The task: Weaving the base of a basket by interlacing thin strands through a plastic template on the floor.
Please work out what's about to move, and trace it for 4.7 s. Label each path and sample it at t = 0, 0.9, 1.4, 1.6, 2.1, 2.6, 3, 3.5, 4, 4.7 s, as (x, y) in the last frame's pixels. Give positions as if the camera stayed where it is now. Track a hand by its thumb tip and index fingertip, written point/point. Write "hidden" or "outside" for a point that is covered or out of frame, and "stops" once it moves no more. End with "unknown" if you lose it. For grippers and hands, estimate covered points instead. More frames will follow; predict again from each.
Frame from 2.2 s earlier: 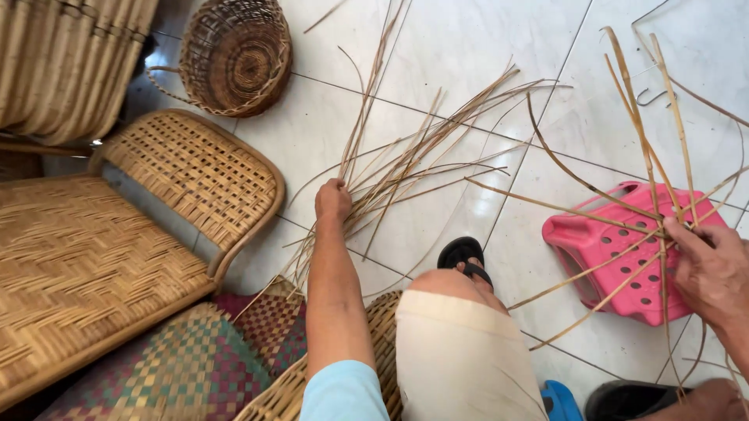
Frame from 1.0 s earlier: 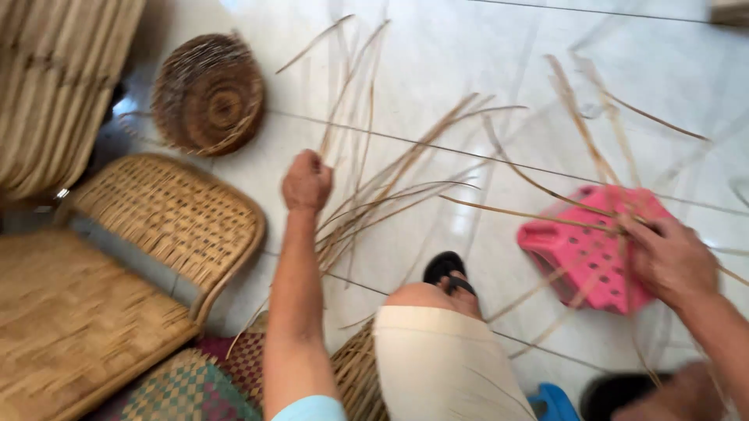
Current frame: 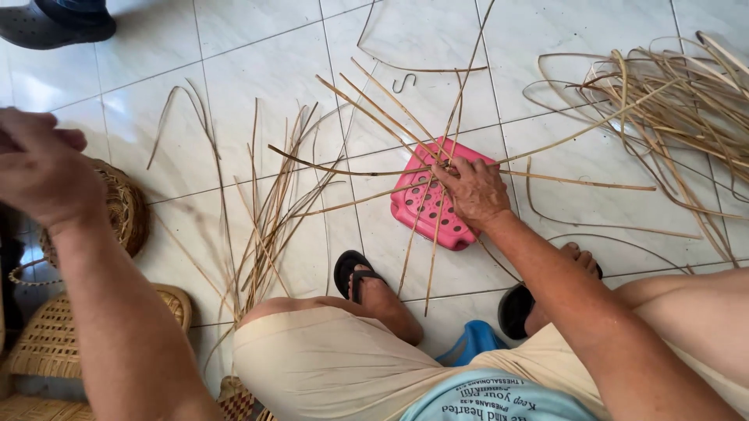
single thin rattan strand: (199, 179) (450, 105) (461, 137) (452, 154) (440, 153) (446, 154) (455, 151) (450, 137) (463, 121) (448, 144)
left hand: (4, 117)/(53, 126) (400, 138)/(405, 132) (433, 167)/(434, 164) (437, 166)/(435, 164) (421, 168)/(427, 163) (433, 168)/(432, 164) (433, 163)/(431, 162) (430, 162)/(436, 150) stops
right hand: (453, 188)/(435, 167) (451, 189)/(434, 166) (457, 186)/(437, 172) (458, 185)/(440, 174) (459, 184)/(436, 169) (458, 182)/(439, 172) (475, 142)/(473, 137) (455, 128)/(458, 132) (458, 112)/(459, 135) (454, 179)/(452, 159)

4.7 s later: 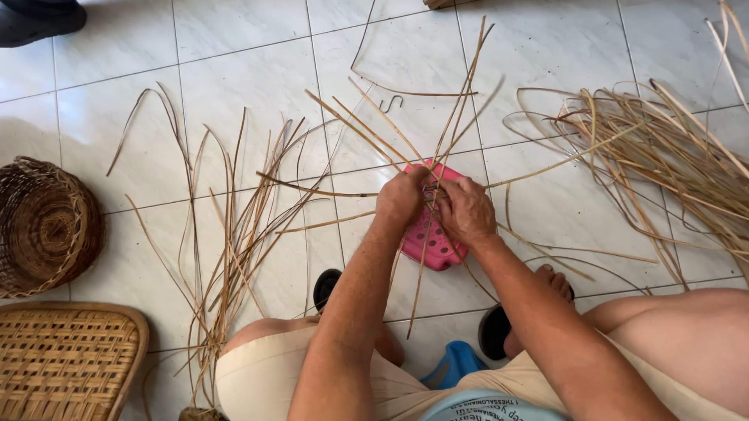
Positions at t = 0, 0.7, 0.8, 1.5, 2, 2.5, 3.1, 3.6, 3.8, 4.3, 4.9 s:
left hand: (418, 182)/(428, 175) (417, 178)/(423, 177) (415, 176)/(420, 177) (417, 181)/(419, 178) (418, 180)/(419, 181) (417, 184)/(421, 176) (418, 187)/(414, 171) (434, 204)/(420, 198) (433, 204)/(421, 197) (433, 202)/(424, 197) (423, 178)/(418, 171)

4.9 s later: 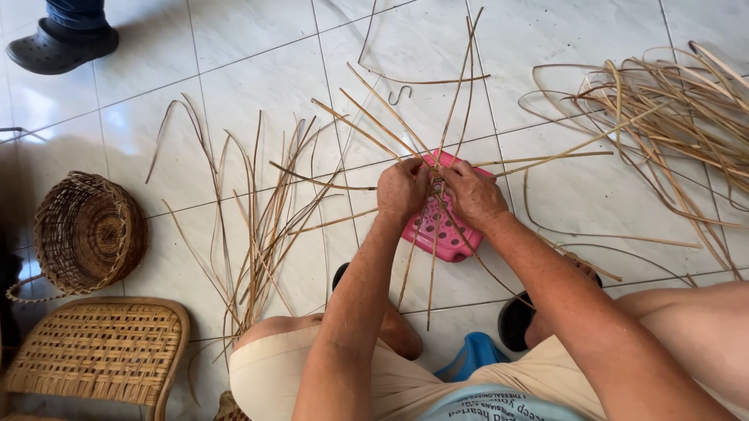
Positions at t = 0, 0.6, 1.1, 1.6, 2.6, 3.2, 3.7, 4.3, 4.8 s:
left hand: (429, 170)/(424, 164) (423, 174)/(421, 172) (428, 182)/(422, 179) (427, 174)/(424, 173) (427, 174)/(427, 167) (427, 154)/(434, 140) (441, 157)/(440, 129) (433, 162)/(427, 164) (435, 163)/(426, 169)

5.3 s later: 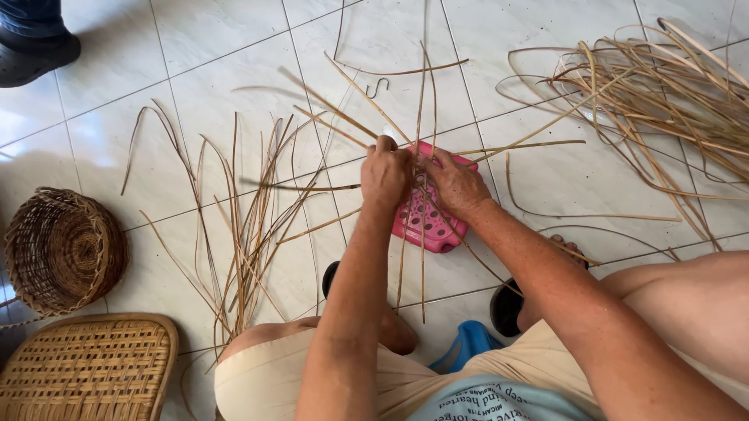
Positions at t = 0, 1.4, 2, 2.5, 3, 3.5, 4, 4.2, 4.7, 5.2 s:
left hand: (409, 159)/(409, 159) (410, 168)/(411, 164) (412, 177)/(413, 165) (412, 173)/(412, 165) (411, 175)/(411, 167) (409, 174)/(411, 165) (418, 129)/(425, 128) (426, 120)/(431, 119) (418, 121)/(415, 122) (418, 135)/(413, 137)
right hand: (434, 180)/(418, 164) (429, 182)/(420, 166) (431, 182)/(423, 158) (431, 181)/(422, 162) (431, 181)/(421, 163) (426, 194)/(409, 167) stops

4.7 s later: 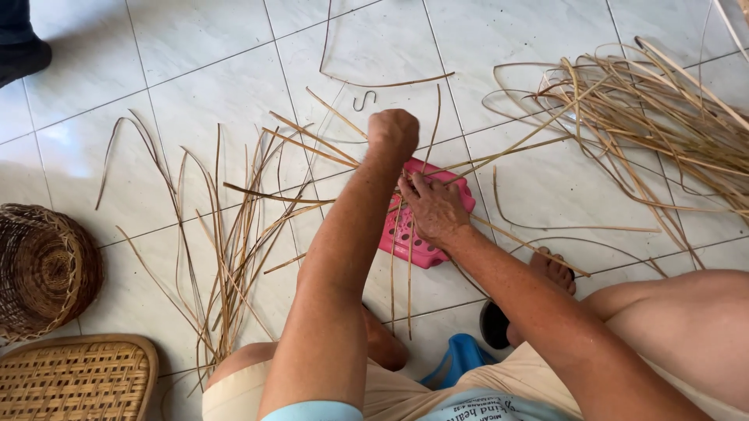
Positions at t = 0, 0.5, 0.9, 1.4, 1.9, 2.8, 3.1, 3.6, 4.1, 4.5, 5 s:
left hand: (406, 135)/(402, 136) (407, 150)/(402, 152) (384, 166)/(389, 153) (401, 188)/(406, 182) (388, 199)/(381, 194) (389, 199)/(384, 172) (401, 208)/(390, 197) (403, 206)/(394, 197) (403, 207)/(398, 194) (403, 208)/(398, 193) (398, 202)/(400, 193)
right hand: (417, 210)/(401, 180) (418, 209)/(399, 178) (418, 209)/(398, 184) (429, 198)/(423, 174) (426, 186)/(418, 172) (407, 187)/(396, 175) (429, 159)/(413, 144) (421, 194)/(418, 176) (435, 186)/(427, 182) (439, 181)/(433, 177) (417, 189)/(406, 174)

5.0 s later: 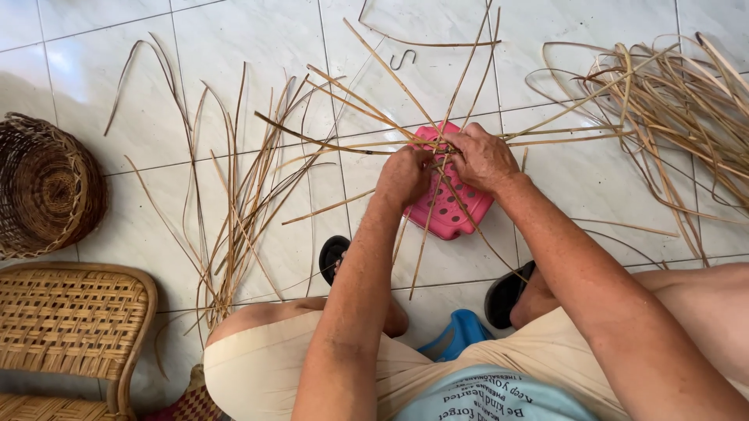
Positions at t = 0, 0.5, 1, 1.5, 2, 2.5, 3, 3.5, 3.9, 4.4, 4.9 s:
star-shaped woven rattan basket base: (439, 149) (440, 149) (440, 150) (449, 141) (449, 139) (455, 107) (440, 145) (442, 151) (442, 147) (443, 146) (444, 154)
left hand: (430, 170)/(433, 161) (425, 167)/(436, 154) (428, 162)/(436, 157) (447, 175)/(427, 164) (446, 184)/(440, 155) (440, 147)/(429, 96) (419, 148)/(429, 123) (440, 175)/(427, 150) (439, 172)/(428, 148) (437, 176)/(427, 147) (434, 184)/(428, 158)
right hand: (454, 158)/(445, 140) (448, 164)/(443, 141) (447, 164)/(444, 142) (470, 146)/(462, 133) (474, 148)/(459, 133) (480, 120)/(467, 99) (458, 185)/(452, 162) (446, 199)/(442, 182) (443, 162)/(445, 132) (449, 170)/(446, 134) (447, 170)/(448, 145)

